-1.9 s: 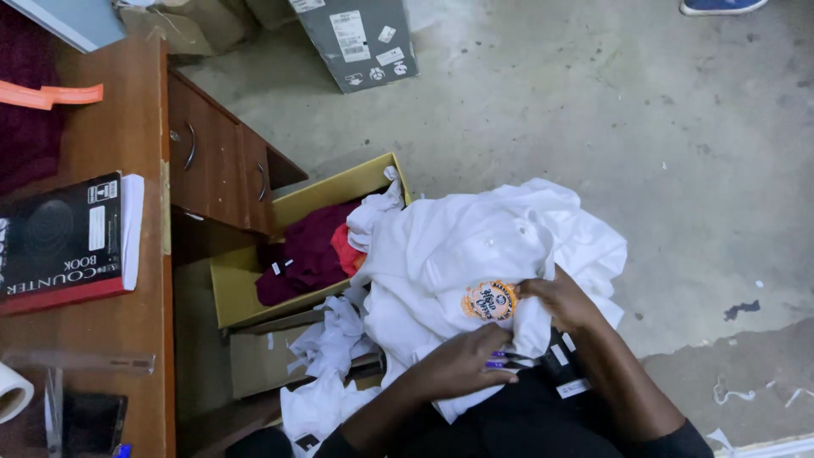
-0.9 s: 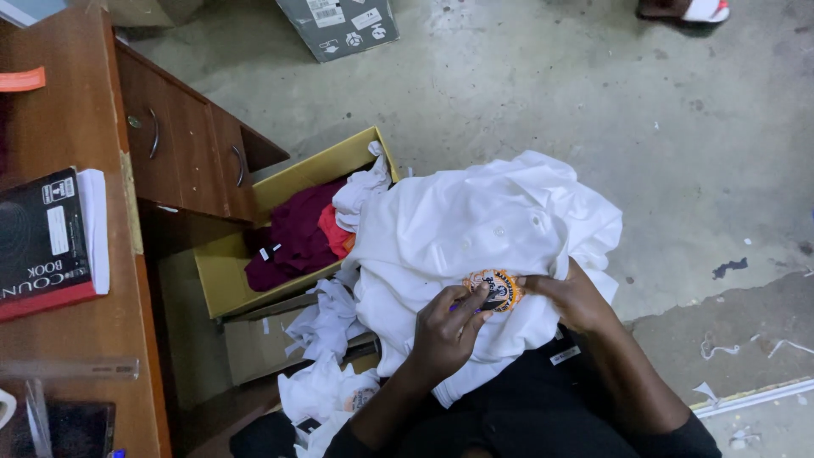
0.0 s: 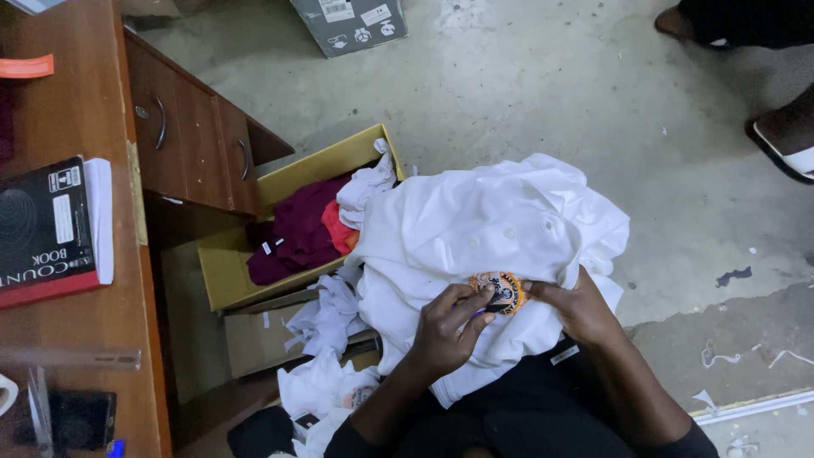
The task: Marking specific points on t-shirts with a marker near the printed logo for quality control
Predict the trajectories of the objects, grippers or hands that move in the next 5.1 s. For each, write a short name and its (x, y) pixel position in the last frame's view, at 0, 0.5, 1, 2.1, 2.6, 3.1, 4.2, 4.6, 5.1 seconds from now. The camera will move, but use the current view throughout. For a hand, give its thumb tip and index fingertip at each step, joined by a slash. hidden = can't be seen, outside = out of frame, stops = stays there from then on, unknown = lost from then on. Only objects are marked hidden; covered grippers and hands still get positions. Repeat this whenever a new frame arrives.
left hand: (490, 313)/(491, 288) (490, 312)/(493, 291) (491, 308)/(490, 285) (485, 320)/(484, 294) (486, 314)/(485, 294) (486, 315)/(478, 292) stops
right hand: (522, 288)/(519, 256) (519, 290)/(517, 255) (520, 291)/(518, 255) (539, 290)/(523, 281) (531, 293)/(517, 283) (532, 294)/(511, 285) (543, 285)/(509, 274) stops

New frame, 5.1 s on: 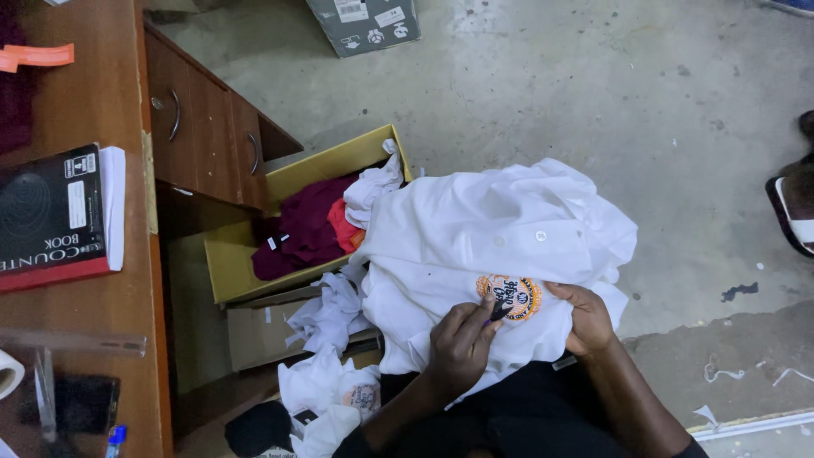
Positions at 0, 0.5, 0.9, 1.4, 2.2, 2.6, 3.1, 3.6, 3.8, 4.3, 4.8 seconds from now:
purple-handled thread snips: (493, 316) (489, 310) (484, 314) (486, 311) (480, 306) (484, 305) (490, 333) (496, 363) (457, 342) (457, 328) (457, 315)
left hand: (493, 318)/(489, 298) (491, 316)/(484, 294) (488, 316)/(482, 291) (487, 317)/(485, 290) (475, 313)/(481, 290) (486, 311)/(480, 290) (509, 344)/(497, 291) (512, 388)/(541, 356) (477, 362)/(497, 335) (515, 318)/(508, 274) (461, 293)/(474, 267)
right hand: (549, 286)/(521, 277) (549, 290)/(524, 279) (552, 289)/(526, 277) (556, 290)/(527, 270) (549, 292)/(520, 278) (545, 289)/(516, 280) (541, 294)/(524, 282) (529, 301)/(524, 265) (532, 298)/(525, 263) (546, 287)/(528, 279) (530, 289)/(515, 257)

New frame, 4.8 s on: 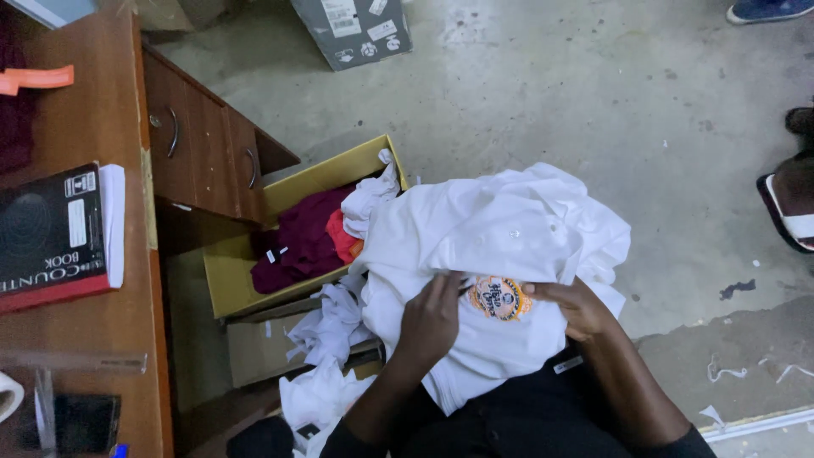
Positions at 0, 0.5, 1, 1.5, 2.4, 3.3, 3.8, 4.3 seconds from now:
purple-handled thread snips: (452, 320) (452, 308) (474, 305) (476, 303) (473, 298) (477, 299) (464, 299) (464, 308)
left hand: (456, 299)/(467, 272) (466, 310)/(455, 272) (489, 318)/(501, 299) (486, 313)/(502, 299) (492, 311)/(498, 298) (481, 303)/(484, 279) (478, 299)/(481, 273) (472, 312)/(464, 290)
right hand: (523, 292)/(508, 261) (523, 292)/(511, 259) (520, 292)/(505, 262) (519, 290)/(504, 267) (507, 293)/(503, 261) (511, 285)/(504, 257) (520, 311)/(496, 298) (529, 302)/(490, 305)

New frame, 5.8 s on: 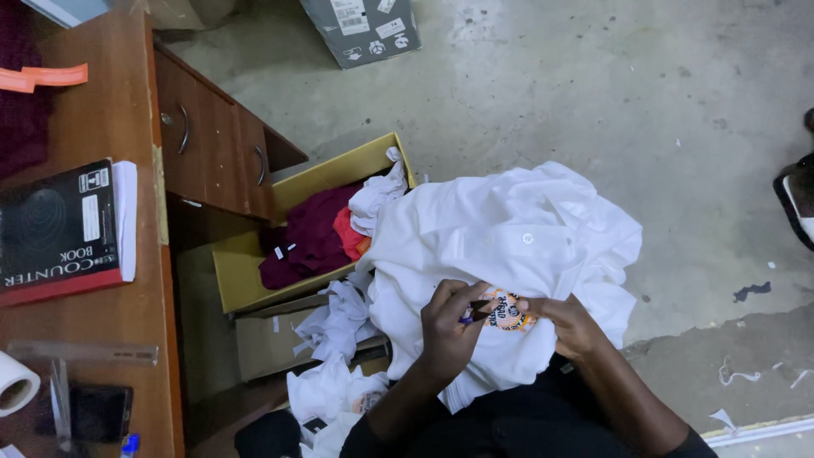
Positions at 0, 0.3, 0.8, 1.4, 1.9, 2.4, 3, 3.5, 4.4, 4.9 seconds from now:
purple-handled thread snips: (472, 314) (429, 290) (426, 322) (422, 364) (461, 347) (472, 344) (492, 348) (474, 336) (478, 340) (469, 344)
left hand: (487, 297)/(483, 283) (448, 272)/(454, 273) (503, 369)/(527, 346) (444, 379)/(482, 381) (457, 329)/(468, 309) (468, 325)/(486, 318) (475, 327)/(494, 321) (476, 341)/(468, 307) (483, 349)/(477, 313) (479, 347)/(477, 314)
right hand: (518, 306)/(498, 289) (535, 295)/(504, 293) (532, 281)/(504, 296) (519, 283)/(486, 287) (516, 291)/(488, 275) (517, 288)/(488, 285) (519, 288)/(492, 283) (519, 288)/(494, 263) (525, 292)/(514, 256) (523, 296)/(511, 259)

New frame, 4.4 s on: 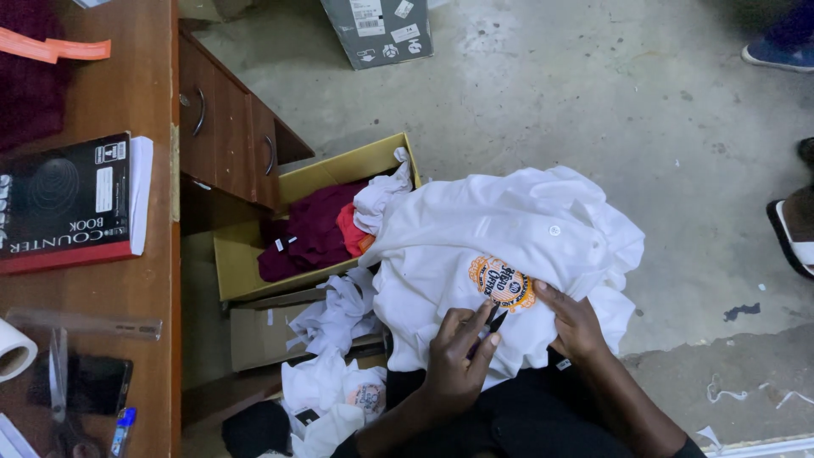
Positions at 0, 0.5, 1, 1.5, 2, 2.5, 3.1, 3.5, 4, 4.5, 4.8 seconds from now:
purple-handled thread snips: (488, 327) (478, 330) (488, 323) (489, 321) (497, 328) (498, 322) (472, 272) (378, 254) (348, 201) (384, 145) (427, 177)
white polo shirt with orange logo: (500, 268) (501, 270) (502, 271) (501, 271) (499, 273) (497, 274) (520, 270) stops
white polo shirt with orange logo and tag: (380, 197) (380, 197) (380, 197) (380, 197) (380, 197) (380, 197) (380, 197) (380, 197) (381, 185) (348, 110) (511, 153)
left hand: (492, 336)/(489, 301) (488, 334)/(488, 302) (490, 333)/(487, 301) (487, 331)/(488, 302) (495, 337)/(499, 304) (494, 333)/(503, 303) (473, 281)/(479, 255) (391, 249)/(401, 238) (368, 192)/(369, 190) (393, 142)/(393, 144) (517, 340)/(528, 344)
right hand: (535, 285)/(524, 251) (532, 288)/(522, 255) (534, 289)/(521, 256) (533, 299)/(526, 264) (526, 299)/(529, 262) (523, 300)/(527, 266) (594, 274)/(612, 242) (491, 248)/(493, 214) (444, 237)/(433, 207) (463, 194)/(465, 180) (498, 206)/(446, 224)

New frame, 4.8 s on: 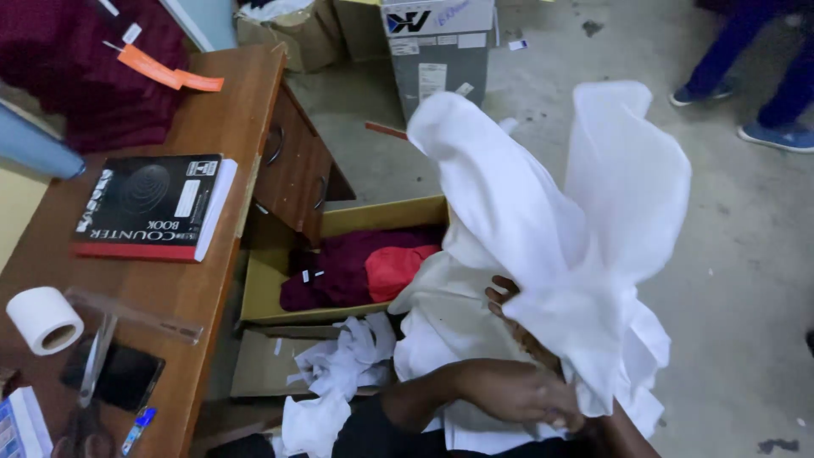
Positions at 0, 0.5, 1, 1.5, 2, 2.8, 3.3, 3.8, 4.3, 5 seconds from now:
purple-handled thread snips: (477, 242) (539, 304) (442, 272) hidden hidden (426, 312) (449, 340) hidden hidden hidden
white polo shirt with orange logo and tag: (566, 235) (625, 280) (657, 274) (511, 318) (505, 350) (517, 332) (504, 341) (482, 339) (503, 345) (544, 354)
left hand: (562, 418)/(571, 424) (550, 310)/(559, 297) (454, 267)/(467, 257) (447, 296)/(457, 296) (460, 417)/(471, 418) (459, 318)/(448, 299) (452, 322)/(447, 297) (423, 326)/(421, 307) (419, 326)/(420, 307) (461, 350)/(455, 311)
right hand: (547, 280)/(494, 289) (633, 298)/(642, 279) (597, 301)/(589, 291) (575, 376)/(558, 365) (497, 354)/(490, 345) (501, 386)/(491, 377) (524, 310)/(512, 270) (534, 415)/(539, 442) (520, 339)/(511, 343) (595, 336)/(574, 317)

